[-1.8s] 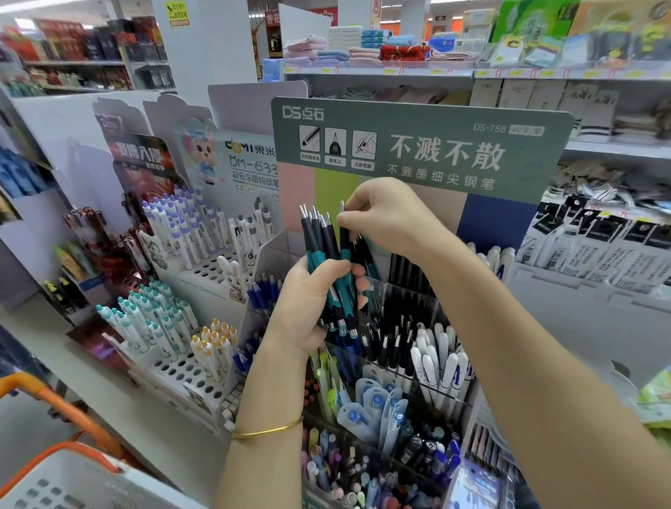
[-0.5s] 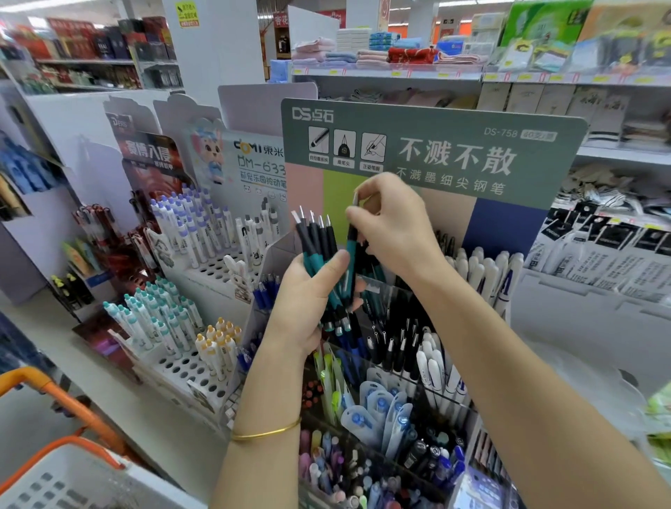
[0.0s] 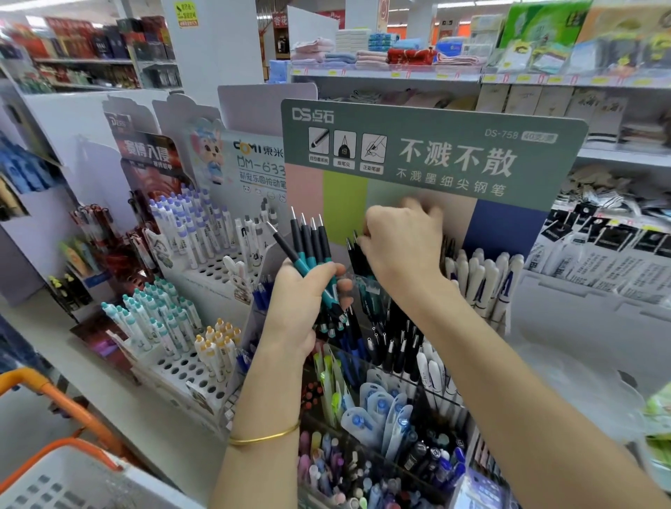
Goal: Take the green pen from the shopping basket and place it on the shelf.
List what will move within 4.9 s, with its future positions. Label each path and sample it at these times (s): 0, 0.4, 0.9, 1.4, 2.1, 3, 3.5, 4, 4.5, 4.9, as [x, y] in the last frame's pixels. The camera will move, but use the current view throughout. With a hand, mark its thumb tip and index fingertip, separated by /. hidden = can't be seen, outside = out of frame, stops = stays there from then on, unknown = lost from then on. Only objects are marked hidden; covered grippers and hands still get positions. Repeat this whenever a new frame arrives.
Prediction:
bunch of green and black pens: [318, 271] [329, 265] [316, 272] [332, 269] [321, 270] [315, 268] [331, 264] [316, 264] [316, 264] [338, 260]
left hand: [334, 263]/[334, 264] [351, 259]/[354, 251] [332, 261]/[333, 266] [353, 258]/[352, 267] [339, 259]/[337, 260] [334, 254]/[335, 253] [345, 255]/[347, 261] [334, 251]/[341, 255] [329, 256]/[336, 256] [355, 250]/[371, 256]
right hand: [374, 228]/[371, 230] [344, 210]/[345, 202] [387, 196]/[396, 193] [374, 197]/[370, 197] [389, 185]/[401, 176] [402, 170]/[408, 169] [397, 212]/[384, 206] [379, 183]/[385, 179] [370, 215]/[379, 217] [360, 203]/[362, 214]

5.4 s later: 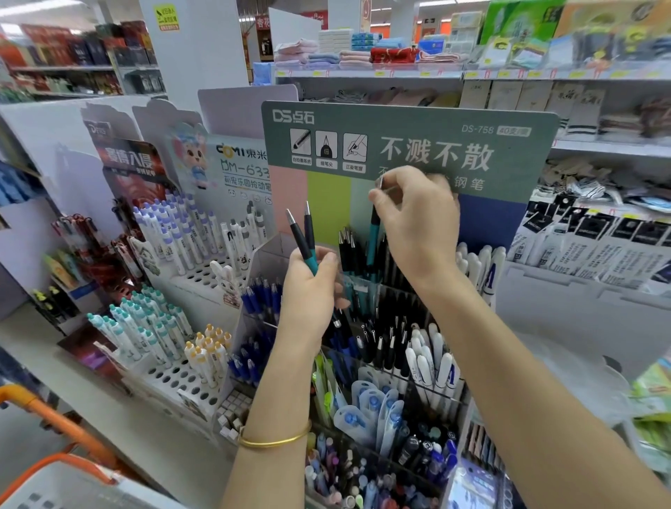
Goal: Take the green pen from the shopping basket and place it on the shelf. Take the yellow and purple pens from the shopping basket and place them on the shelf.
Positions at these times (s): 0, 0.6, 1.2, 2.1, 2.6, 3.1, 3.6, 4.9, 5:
bunch of green and black pens: [312, 262] [329, 253] [307, 252] [356, 274] stops
left hand: [330, 252]/[331, 253] [335, 262]/[350, 255] [316, 249]/[329, 240] [321, 262]/[331, 236] [320, 268]/[330, 247] [313, 289]/[321, 269] outside outside outside
right hand: [375, 186]/[380, 182] [346, 203]/[355, 225] [355, 219]/[359, 219] [359, 194]/[366, 188] [347, 241]/[358, 230] [331, 261]/[339, 266] outside outside outside

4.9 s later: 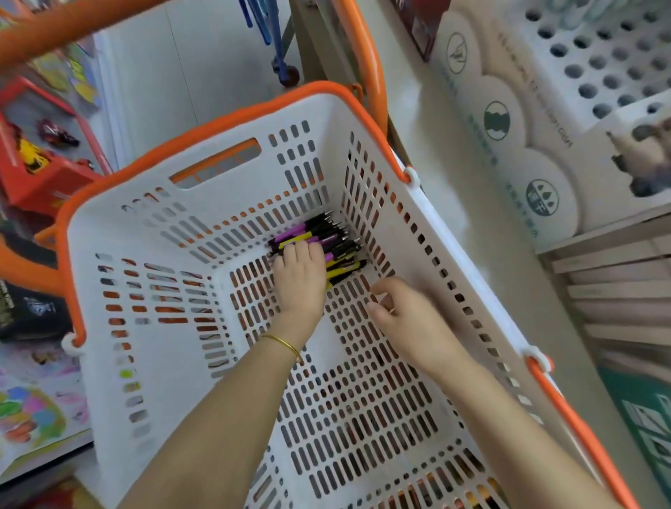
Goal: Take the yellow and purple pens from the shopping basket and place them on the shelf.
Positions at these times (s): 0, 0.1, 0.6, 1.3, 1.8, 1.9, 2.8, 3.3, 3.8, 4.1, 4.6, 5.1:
bunch of yellow, purple and black pens: [327, 260] [331, 264] [332, 279] [336, 275] [346, 289] [345, 293] [347, 305] [352, 272] hidden hidden hidden hidden
left hand: [304, 282]/[310, 266] [310, 290]/[316, 277] [332, 323]/[325, 284] [349, 292]/[318, 251] [345, 307]/[330, 283] [344, 310]/[329, 287] [348, 314]/[334, 307] [387, 251]/[347, 231] unknown
right hand: [365, 294]/[366, 280] [365, 296]/[365, 281] [368, 297]/[367, 279] [372, 294]/[372, 278] [372, 293]/[372, 279] [372, 293]/[372, 279] [373, 294]/[373, 289] [427, 266]/[386, 268] outside unknown

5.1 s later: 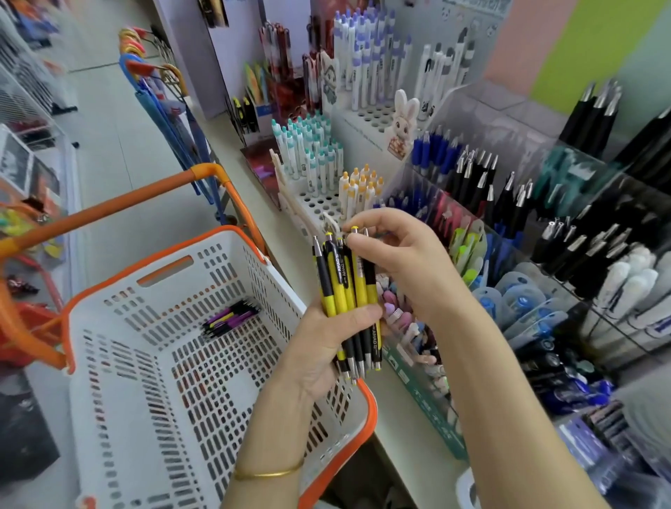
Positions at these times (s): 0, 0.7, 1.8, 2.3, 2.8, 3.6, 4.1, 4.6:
bunch of yellow, purple and black pens: [349, 300] [356, 295] [325, 296] [328, 294] [338, 296] [338, 297] [325, 292] [323, 292]
left hand: [385, 315]/[382, 293] [385, 279]/[391, 287] [348, 274]/[358, 264] [356, 286]/[366, 265] [380, 293]/[377, 270] [358, 279]/[371, 273] [347, 272]/[354, 263] [348, 278]/[356, 262]
right hand: [348, 235]/[344, 227] [385, 224]/[377, 223] [384, 269]/[396, 276] [368, 291]/[361, 293] [333, 247]/[316, 213] [377, 233]/[374, 211] [360, 269]/[373, 267] [352, 281]/[351, 272]

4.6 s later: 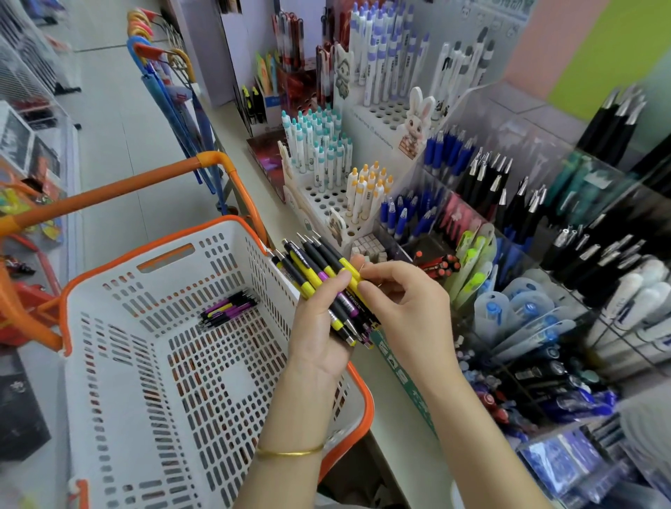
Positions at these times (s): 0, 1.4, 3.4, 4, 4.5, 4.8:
bunch of yellow, purple and black pens: [328, 289] [356, 296] [365, 303] [344, 299] [341, 297] [356, 298]
left hand: [355, 275]/[362, 259] [363, 266]/[383, 261] [389, 303]/[383, 276] [364, 272]/[360, 267] [369, 274]/[353, 271] [384, 297]/[367, 277]
right hand: [359, 278]/[358, 269] [369, 246]/[359, 216] [334, 201]/[334, 196] [381, 268]/[382, 260] [370, 284]/[365, 287] [346, 235]/[338, 224]

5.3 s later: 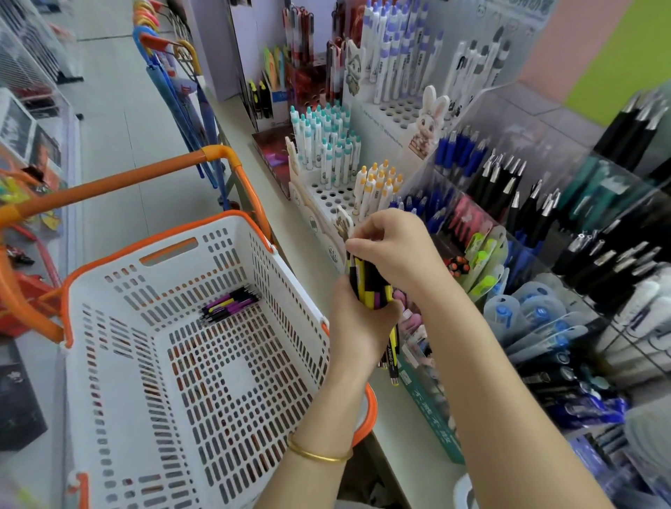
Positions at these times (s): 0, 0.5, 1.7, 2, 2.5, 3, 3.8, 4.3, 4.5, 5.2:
bunch of yellow, purple and black pens: [374, 300] [375, 310] [349, 306] [353, 316] [351, 311] [334, 291] [365, 267] [387, 273] [390, 241] [491, 191]
left hand: [401, 308]/[395, 295] [409, 305]/[389, 288] [383, 305]/[381, 288] [382, 322]/[393, 291] [382, 318]/[401, 284] [367, 277]/[364, 264] [395, 268]/[372, 241] [416, 277]/[404, 261] [432, 255]/[415, 233] [551, 192]/[536, 182]
right hand: [346, 238]/[349, 246] [414, 160]/[419, 171] [385, 255]/[371, 249] [358, 254]/[357, 279] [363, 224]/[352, 232] [420, 217]/[417, 216] [366, 258]/[340, 253] [386, 264]/[375, 257] [420, 251]/[380, 242] [525, 146]/[510, 166]

